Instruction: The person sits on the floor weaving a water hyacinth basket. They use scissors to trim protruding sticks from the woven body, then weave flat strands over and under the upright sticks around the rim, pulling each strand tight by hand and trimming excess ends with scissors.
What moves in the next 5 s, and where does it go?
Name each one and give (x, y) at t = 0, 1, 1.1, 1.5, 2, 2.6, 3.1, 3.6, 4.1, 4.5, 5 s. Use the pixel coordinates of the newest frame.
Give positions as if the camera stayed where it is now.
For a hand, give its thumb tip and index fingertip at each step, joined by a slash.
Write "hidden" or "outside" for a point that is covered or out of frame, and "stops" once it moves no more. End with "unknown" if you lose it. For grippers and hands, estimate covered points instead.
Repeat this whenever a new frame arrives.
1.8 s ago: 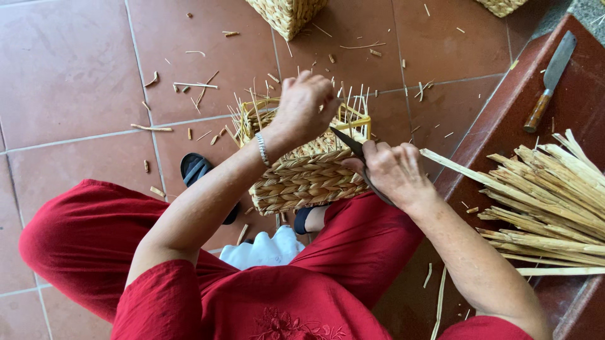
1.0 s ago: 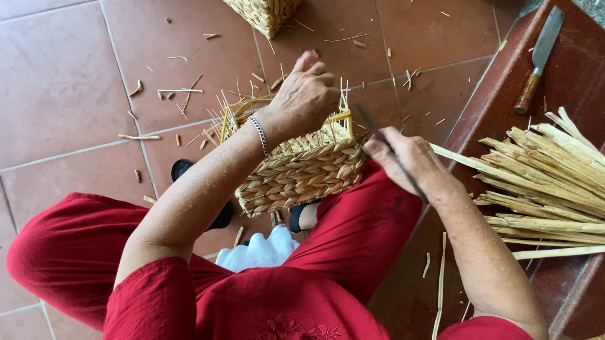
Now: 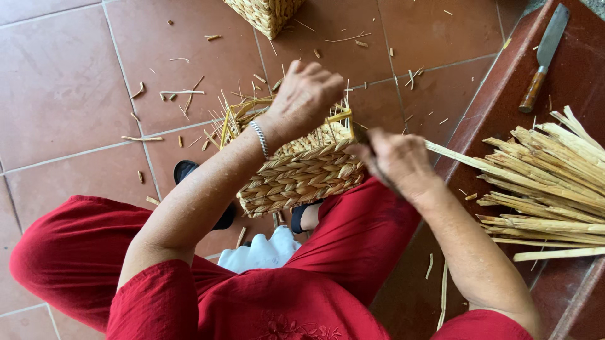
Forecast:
unfinished woven basket with yellow frame: (295, 162) (301, 150) (303, 147) (311, 144) (314, 135) (290, 139) (260, 145) (255, 142) (295, 149) (308, 146) (304, 147)
black metal scissors: (373, 156) (363, 124) (366, 121) (384, 116) (439, 131) hidden hidden (370, 202) hidden hidden hidden
long tapered hyacinth strand: (496, 170) (496, 170) (496, 170) (496, 170) (496, 170) (496, 170) (496, 170) (490, 181) (431, 169) (413, 165) (333, 139)
left hand: (338, 96)/(338, 86) (256, 178)/(240, 156) (260, 178)/(242, 150) (273, 191)/(251, 156) (287, 187)/(252, 152) (238, 182)/(232, 179) (226, 193)/(194, 153) (220, 190)/(187, 152) (236, 179)/(218, 159) (271, 159)/(274, 142) (275, 141)/(272, 139)
right hand: (351, 149)/(372, 147) (350, 125)/(366, 119) (353, 120)/(367, 111) (362, 120)/(375, 111) (417, 128)/(431, 121) (353, 184)/(356, 177) (391, 168)/(394, 159) (426, 154)/(422, 150) (369, 155)/(374, 147) (359, 143)/(361, 143) (334, 126)/(334, 123)

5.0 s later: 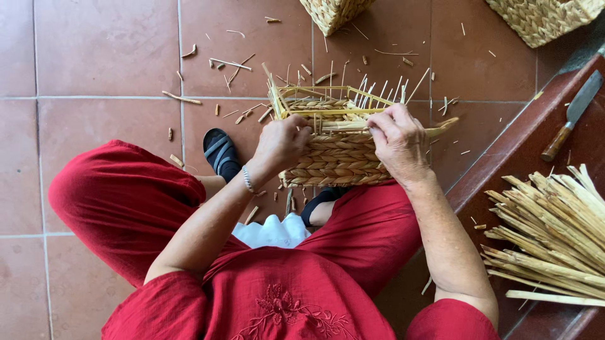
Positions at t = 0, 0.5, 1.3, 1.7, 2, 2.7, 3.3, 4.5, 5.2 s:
unfinished woven basket with yellow frame: (336, 140) (334, 138) (332, 139) (332, 140) (331, 138) (342, 129) stops
long tapered hyacinth strand: (392, 127) (381, 121) (348, 116) (367, 120) (344, 122) (295, 170) (273, 186) (194, 177) (168, 167)
left hand: (309, 128)/(305, 127) (309, 137)/(305, 139) (250, 176)/(251, 182) (217, 188)/(220, 188) (280, 173)/(283, 142) (313, 164)/(313, 139) (301, 139)/(299, 105) (274, 142)/(272, 145) (253, 156)/(255, 145)
right hand: (371, 126)/(372, 123) (350, 122)/(366, 115) (339, 126)/(362, 102) (345, 126)/(365, 100) (357, 115)/(363, 115) (329, 166)/(329, 164) (317, 135)/(312, 125) (310, 120)/(316, 118) (300, 155)/(298, 135)

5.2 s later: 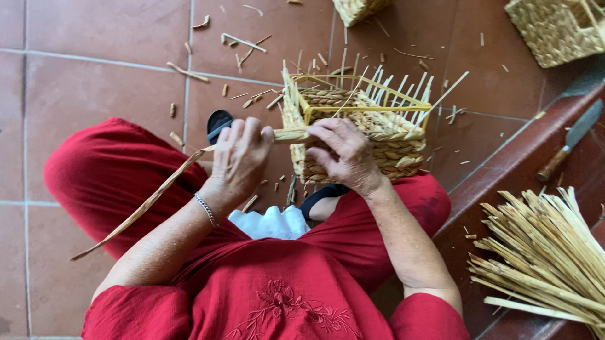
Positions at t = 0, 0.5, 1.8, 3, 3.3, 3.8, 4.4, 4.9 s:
unfinished woven basket with yellow frame: (355, 130) (359, 126) (359, 126) (360, 124) (363, 124) (316, 114) (293, 98) (294, 88)
long tapered hyacinth strand: (194, 159) (204, 150) (230, 171) (207, 173) (291, 106) (296, 41) (304, 41) (295, 64)
left hand: (262, 146)/(265, 135) (299, 151)/(315, 132) (267, 116)/(272, 119) (285, 143)/(282, 137) (285, 104)/(284, 92) (256, 90)/(227, 67) (242, 92)/(216, 68) (235, 90)/(220, 56)
right hand: (312, 151)/(313, 131) (312, 168)/(324, 139) (328, 130)/(336, 112) (316, 121)/(325, 117) (317, 124)/(326, 118) (399, 109)/(418, 104) (375, 101)/(375, 93) (370, 92)/(371, 86)

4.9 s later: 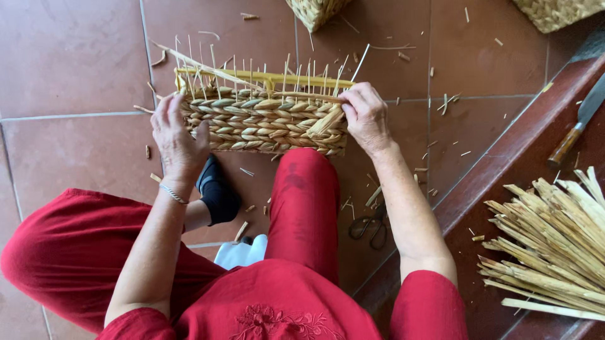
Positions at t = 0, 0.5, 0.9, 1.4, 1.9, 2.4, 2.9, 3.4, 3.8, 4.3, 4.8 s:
unfinished woven basket with yellow frame: (263, 113) (260, 121) (256, 120) (257, 119) (259, 118) (258, 118) (234, 112) (233, 104) (233, 99) (232, 97) (268, 128)
long tapered hyacinth strand: (260, 89) (267, 93) (244, 68) (223, 75) (272, 114) (258, 115) (234, 104) (232, 95) (229, 92) (232, 87) (261, 121)
long pale hyacinth strand: hidden hidden hidden hidden hidden hidden hidden hidden (514, 290) (458, 254) (188, 93)
left hand: (206, 125)/(181, 97) (322, 108)/(327, 80) (328, 104)/(325, 98) (331, 125)/(331, 118) (275, 119)/(275, 114) (242, 116)/(234, 115) (176, 107)/(166, 109) (170, 92)/(170, 97) (166, 90)/(167, 94) (170, 88)/(160, 86) (247, 207)/(270, 190)
right hand: (346, 103)/(344, 97) (347, 110)/(346, 107) (346, 106)/(348, 103) (340, 106)/(340, 104) (335, 102)/(338, 103) (334, 101)/(344, 96) (350, 118)/(357, 112) (496, 265)/(493, 264) (475, 269)/(474, 273) (374, 215)/(369, 214) (271, 213)/(281, 213)

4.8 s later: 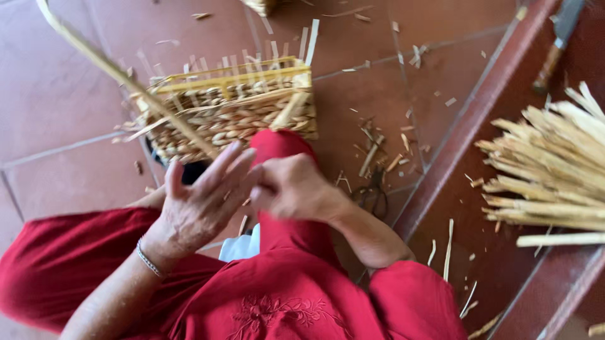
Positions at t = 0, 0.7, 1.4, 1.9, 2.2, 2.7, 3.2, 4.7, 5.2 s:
long tapered hyacinth strand: (222, 106) (203, 111) (203, 109) (209, 110) (202, 113) (202, 112) hidden (235, 115) (247, 123)
long pale hyacinth strand: (147, 94) (206, 130) (205, 124) (212, 127) (206, 132) (208, 140) (196, 178) (197, 133) (213, 140)
left hand: (230, 193)/(246, 171) (281, 98)/(277, 94) (301, 95)/(295, 93) (295, 125)/(291, 110) (278, 97)/(275, 83) (289, 79)/(288, 65) (282, 106)/(282, 93) (239, 121)/(238, 119) (235, 140)/(233, 132)
right hand: (257, 196)/(268, 194) (306, 89)/(308, 85) (310, 92)/(312, 89) (302, 82)/(295, 81) (307, 96)/(299, 83) (305, 84)/(301, 78) (297, 89)/(295, 87) (295, 97)/(285, 86) (318, 85)/(316, 79)

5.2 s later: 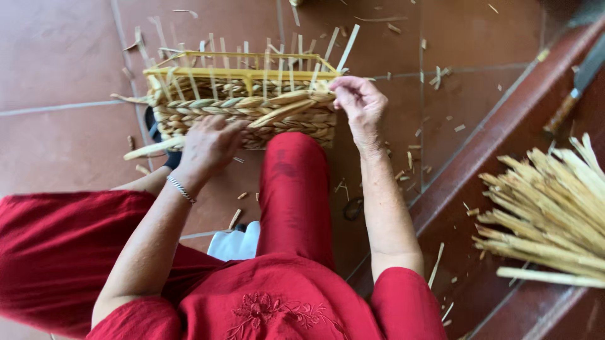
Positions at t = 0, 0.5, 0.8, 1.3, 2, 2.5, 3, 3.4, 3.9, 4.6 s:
unfinished woven basket with yellow frame: (244, 104) (226, 94) (220, 91) (223, 85) (216, 86) (215, 87) (215, 86) (221, 87) (216, 88) (216, 88)
tied bundle of dried hyacinth strands: (548, 210) (548, 210) (548, 210) outside (501, 162) (486, 162) stops
long tapered hyacinth strand: (260, 118) (231, 111) (216, 95) (205, 86) (214, 91) (212, 93) (214, 88) (221, 89) (242, 86) (242, 86)
long pale hyacinth strand: (222, 130) (200, 122) (195, 109) (191, 99) (196, 104) (196, 107) (195, 105) (202, 112) (210, 114) (210, 114)
long tan hyacinth strand: hidden hidden hidden hidden hidden hidden (426, 169) (393, 165) (336, 138) (205, 57)
left hand: (243, 133)/(243, 124) (208, 124)/(196, 119) (188, 119)/(172, 116) (180, 111)/(165, 108) (193, 113)/(177, 110) (192, 117)/(177, 114) (190, 115)/(175, 113) (198, 116)/(188, 107) (278, 132)/(285, 123) (202, 113)/(207, 114)
right hand: (339, 92)/(338, 84) (474, 187)/(503, 157) (535, 253)/(573, 208) (542, 220)/(559, 205) (432, 123)/(441, 93) (435, 158)/(430, 164) (387, 161)/(384, 166) (356, 152)/(348, 154) (317, 152)/(305, 155) (478, 242)/(493, 248)

